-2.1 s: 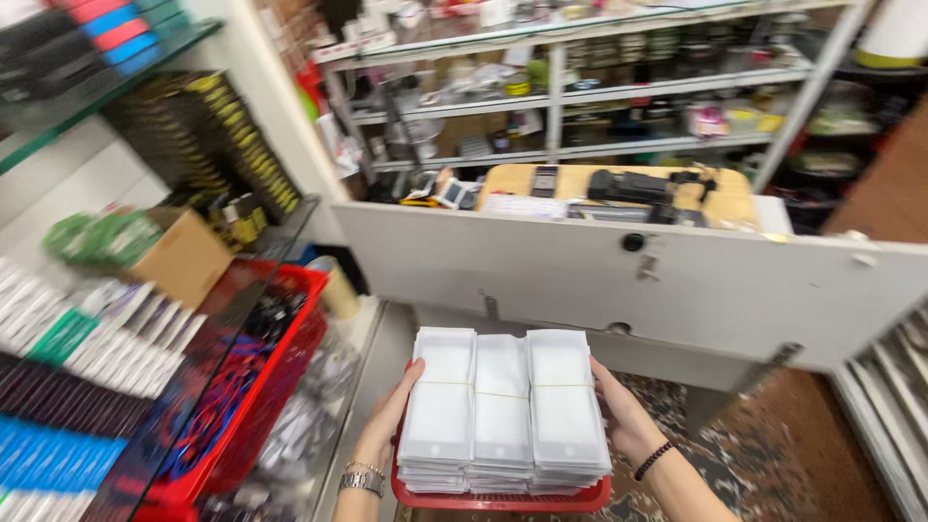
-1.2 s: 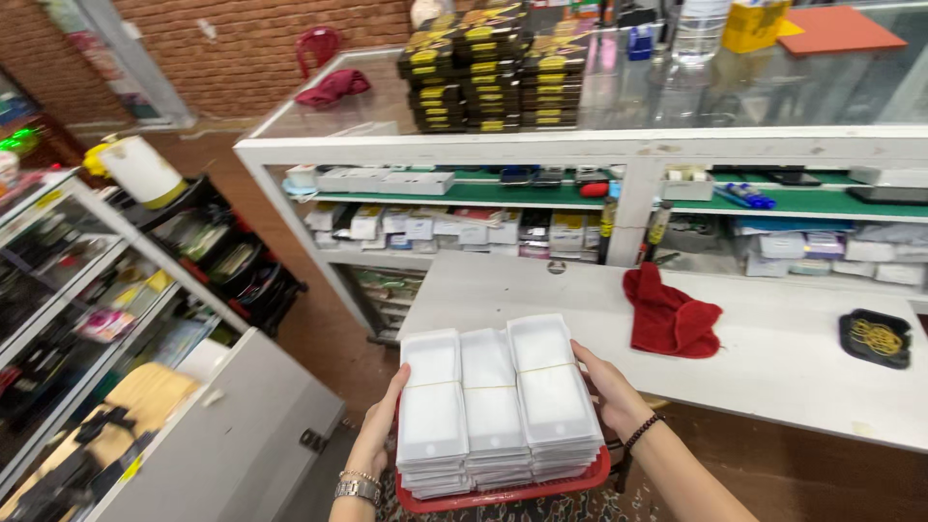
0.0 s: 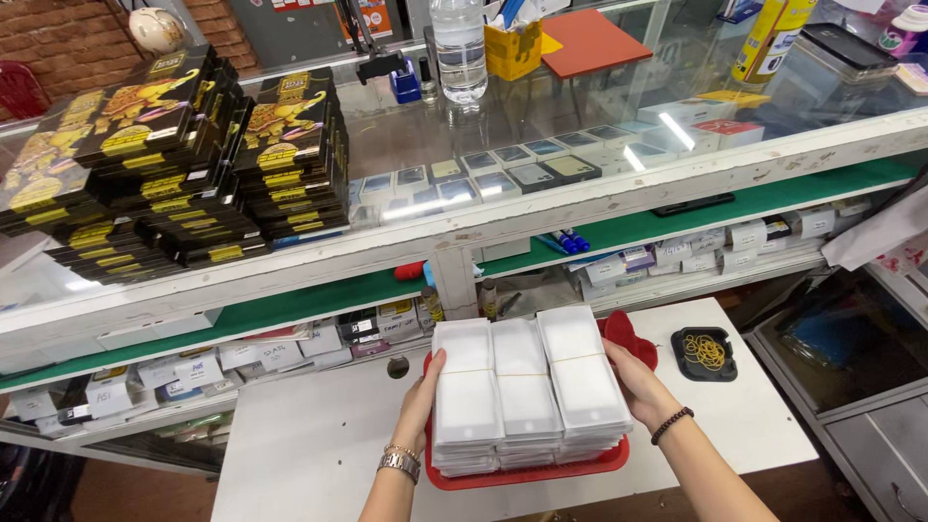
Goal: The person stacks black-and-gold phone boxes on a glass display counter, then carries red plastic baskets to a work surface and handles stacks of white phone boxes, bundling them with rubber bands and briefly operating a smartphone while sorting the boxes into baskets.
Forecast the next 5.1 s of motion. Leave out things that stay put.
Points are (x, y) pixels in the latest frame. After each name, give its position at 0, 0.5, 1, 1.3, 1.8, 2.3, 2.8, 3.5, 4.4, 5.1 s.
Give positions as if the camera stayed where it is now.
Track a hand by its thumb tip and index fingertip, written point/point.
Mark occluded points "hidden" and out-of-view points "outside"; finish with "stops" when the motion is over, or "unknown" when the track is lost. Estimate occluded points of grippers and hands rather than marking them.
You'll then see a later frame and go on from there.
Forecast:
red cloth: (629, 341) (622, 349) (640, 330) (632, 321) (633, 357) stops
left hand: (441, 356)/(443, 377) (525, 363)/(486, 317) (523, 359)/(490, 320) (521, 360)/(490, 321) (503, 366)/(447, 319) (443, 368)/(414, 351) (459, 355)/(436, 339) (334, 484)/(332, 463) outside unknown
right hand: (604, 341)/(588, 344) (599, 376)/(585, 345) (646, 338)/(663, 311) (636, 336)/(652, 309) (527, 340)/(537, 301) (466, 383)/(475, 339) (468, 374)/(485, 332) (351, 453)/(340, 441) outside unknown

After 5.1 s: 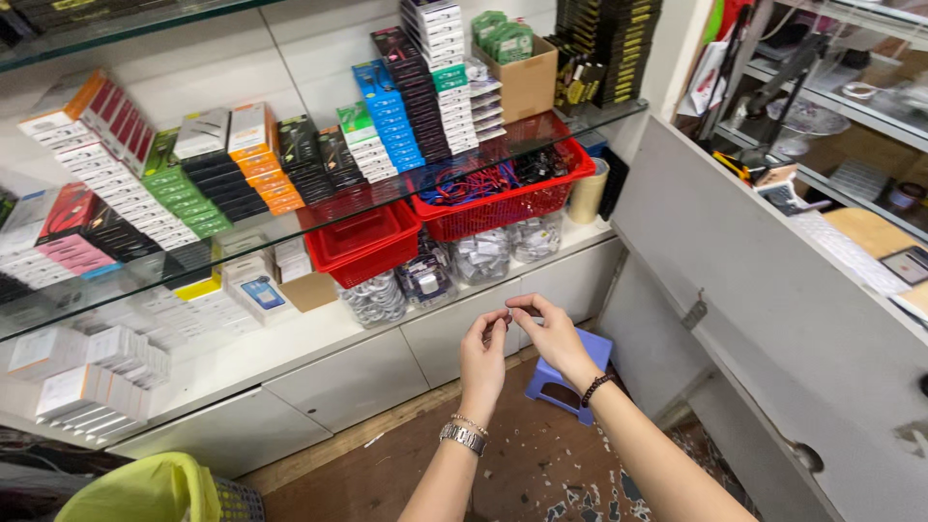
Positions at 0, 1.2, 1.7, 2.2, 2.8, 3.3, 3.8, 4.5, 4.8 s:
large red plastic basket: (367, 252) (355, 245) (407, 295) (609, 373) outside hidden hidden hidden hidden
small red plastic basket: (360, 232) (357, 246) (408, 303) (582, 349) outside outside outside outside hidden
left hand: (501, 320)/(507, 314) (317, 272)/(317, 283) (384, 330)/(360, 321) (526, 356)/(536, 335) (785, 504)/(824, 496) outside outside outside unknown
right hand: (516, 312)/(511, 304) (419, 247)/(426, 246) (498, 310)/(501, 305) (684, 391)/(693, 379) outside outside outside outside unknown

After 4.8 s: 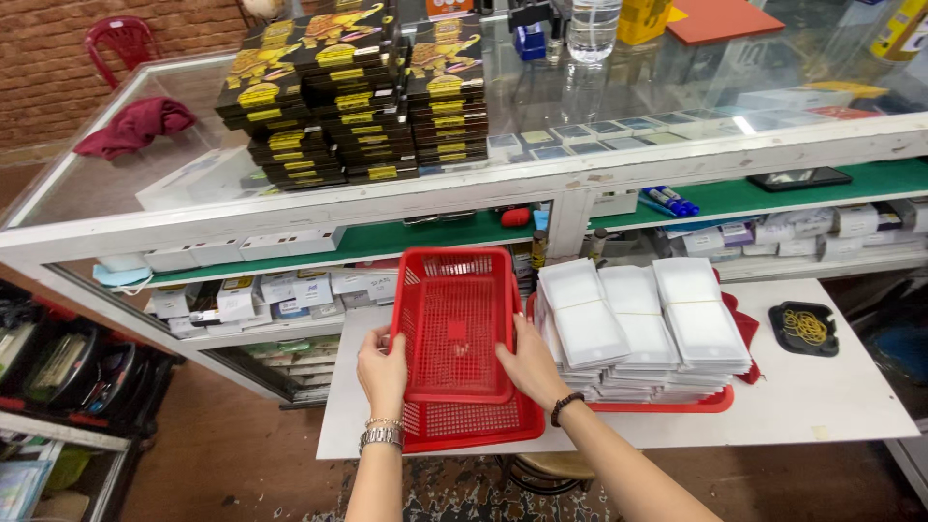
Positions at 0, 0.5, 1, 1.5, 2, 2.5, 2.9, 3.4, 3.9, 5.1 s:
red cloth: (742, 334) (742, 334) (742, 334) (742, 334) (742, 334) (721, 317) (706, 306) (719, 323) (815, 339) (910, 357)
large red plastic basket: (467, 413) (467, 413) (456, 348) (480, 386) (522, 342) (857, 307) (865, 348) (879, 364) outside (799, 352)
small red plastic basket: (457, 325) (399, 313) (255, 387) (336, 372) (407, 358) (471, 346) stops
left hand: (401, 336)/(393, 332) (367, 356)/(360, 360) (279, 433)/(254, 423) (426, 352)/(437, 342) (410, 328)/(432, 314) (723, 258)/(711, 240) (730, 342)/(706, 320) (724, 370)/(711, 347) (864, 392)/(849, 366) (755, 358)/(731, 296)
right hand: (499, 345)/(510, 319) (497, 392)/(487, 369) (480, 386)/(471, 370) (535, 416)/(518, 401) (591, 324)/(601, 254) (916, 333)/(905, 316) (898, 382)/(894, 367) outside/(923, 365) outside (822, 342)/(808, 344)

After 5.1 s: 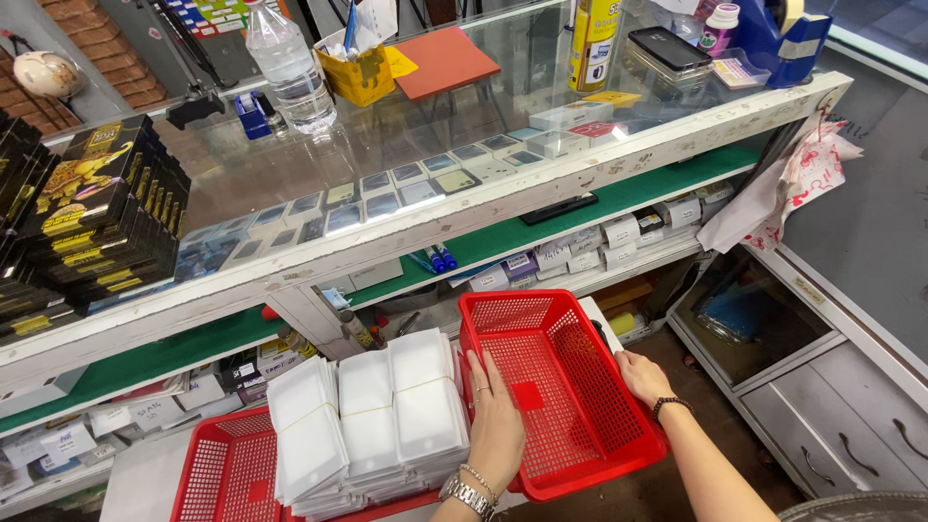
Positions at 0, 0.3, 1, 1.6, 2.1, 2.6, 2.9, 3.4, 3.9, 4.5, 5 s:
red cloth: (625, 387) (641, 391) (641, 391) (641, 391) (617, 354) (616, 348) (612, 341) (604, 328) stops
large red plastic basket: (558, 391) (548, 389) (541, 375) stops
small red plastic basket: (232, 471) (232, 471) (232, 471) (232, 471) (232, 471) (232, 471) (232, 471) (232, 471) (232, 471) (255, 474) (213, 490)
black tray of rubber bands: (600, 336) (604, 330) (598, 307) (579, 300) (553, 384) (553, 392) (495, 342) (297, 380) (137, 473) (190, 500) (145, 520)
left hand: (508, 416)/(481, 354) (512, 428)/(499, 379) (556, 475)/(570, 452) (548, 325)/(554, 326) (531, 384)/(548, 391) (532, 393)/(546, 396) (482, 338)/(502, 340) (247, 393)/(266, 378) (138, 472)/(163, 453) (187, 496)/(169, 495) (326, 401)/(329, 395)
right hand: (616, 352)/(614, 352) (604, 339)/(617, 333) (622, 313)/(632, 321) (606, 292)/(614, 296) (622, 376)/(622, 342) (614, 337)/(607, 341) (559, 291)/(554, 293) (363, 354)/(355, 343) (221, 453)/(231, 431) outside (343, 397)/(372, 377)

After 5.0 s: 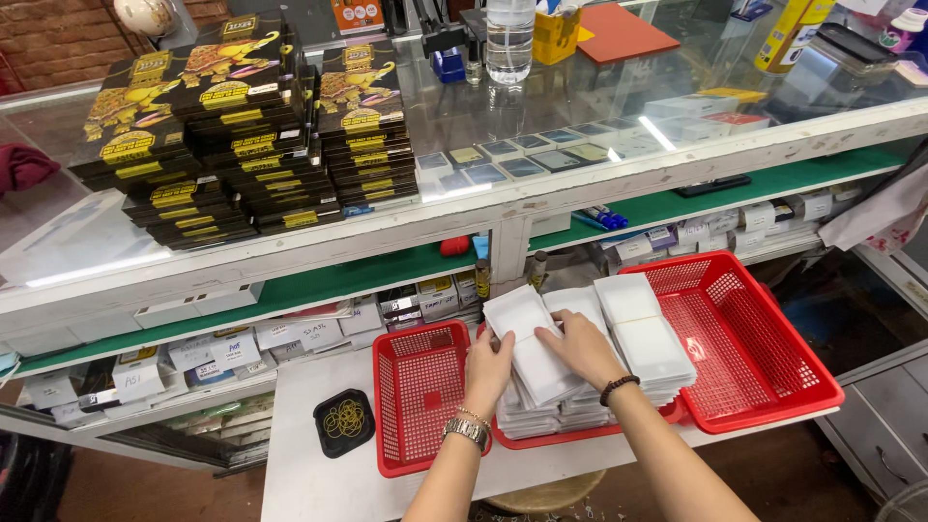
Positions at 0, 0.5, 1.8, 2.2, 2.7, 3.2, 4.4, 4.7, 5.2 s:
bundle of white packets: (531, 341) (539, 347) (514, 353) (548, 337) (552, 357) stops
yellow rubber band: (528, 336) (540, 335) (581, 298) (558, 304) (470, 332) (353, 398) hidden hidden hidden
white paper sleeve: hidden hidden hidden hidden hidden hidden (548, 327) (552, 335) (597, 363)
black-framed screen protector: hidden hidden hidden hidden hidden hidden hidden (542, 288) (604, 300)
left hand: (513, 333)/(504, 331) (531, 345)/(508, 323) (483, 345)/(465, 334) (531, 328)/(488, 308) (469, 340)/(467, 331) (351, 388)/(350, 393) (532, 292)/(534, 289) (520, 290)/(525, 292) (584, 344)/(583, 345)
right hand: (537, 330)/(553, 317) (537, 330)/(540, 303) (573, 294)/(563, 284) (552, 304)/(544, 284) (474, 336)/(458, 312) (470, 326)/(467, 315) (553, 307)/(550, 297) (556, 349)/(540, 341) (585, 265)/(578, 269)

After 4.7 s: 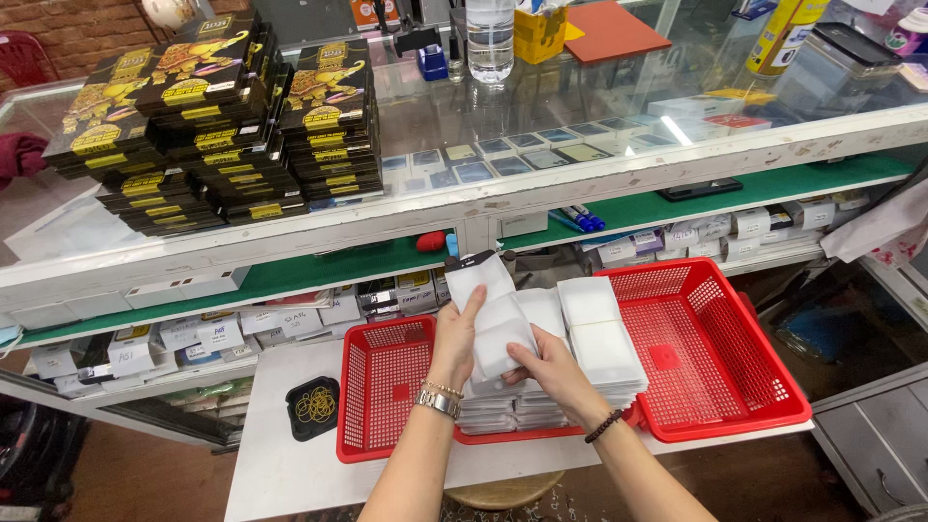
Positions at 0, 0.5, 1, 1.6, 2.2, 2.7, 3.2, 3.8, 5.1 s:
white paper sleeve: (500, 334) (543, 364) (529, 357) (461, 341) (389, 378) (388, 389) (388, 389) hidden hidden
black-framed screen protector: (480, 287) (545, 301) (577, 266) (553, 338) (553, 338) (553, 338) (553, 338) (553, 338) hidden
white paper sleeve: hidden hidden hidden hidden (483, 328) (494, 327) (494, 336) (426, 359) (393, 390)
black-framed screen protector: hidden hidden hidden hidden hidden hidden (485, 285) (554, 259) (555, 332)
white sleeve with screen protector: hidden hidden hidden hidden hidden hidden hidden (495, 332) (480, 294)
left hand: (481, 288)/(490, 291) (540, 345)/(541, 346) (525, 347)/(524, 344) (447, 326)/(451, 323) (378, 349)/(371, 368) (432, 315)/(393, 297) (490, 277)/(496, 278) (431, 330)/(433, 332) (480, 282)/(486, 283)
right hand: (510, 348)/(499, 340) (550, 267)/(544, 270) (595, 241)/(591, 242) (474, 329)/(475, 328) (475, 338)/(513, 308) (508, 332)/(531, 315) (504, 320)/(495, 316) (575, 226)/(570, 229) (496, 310)/(487, 302)

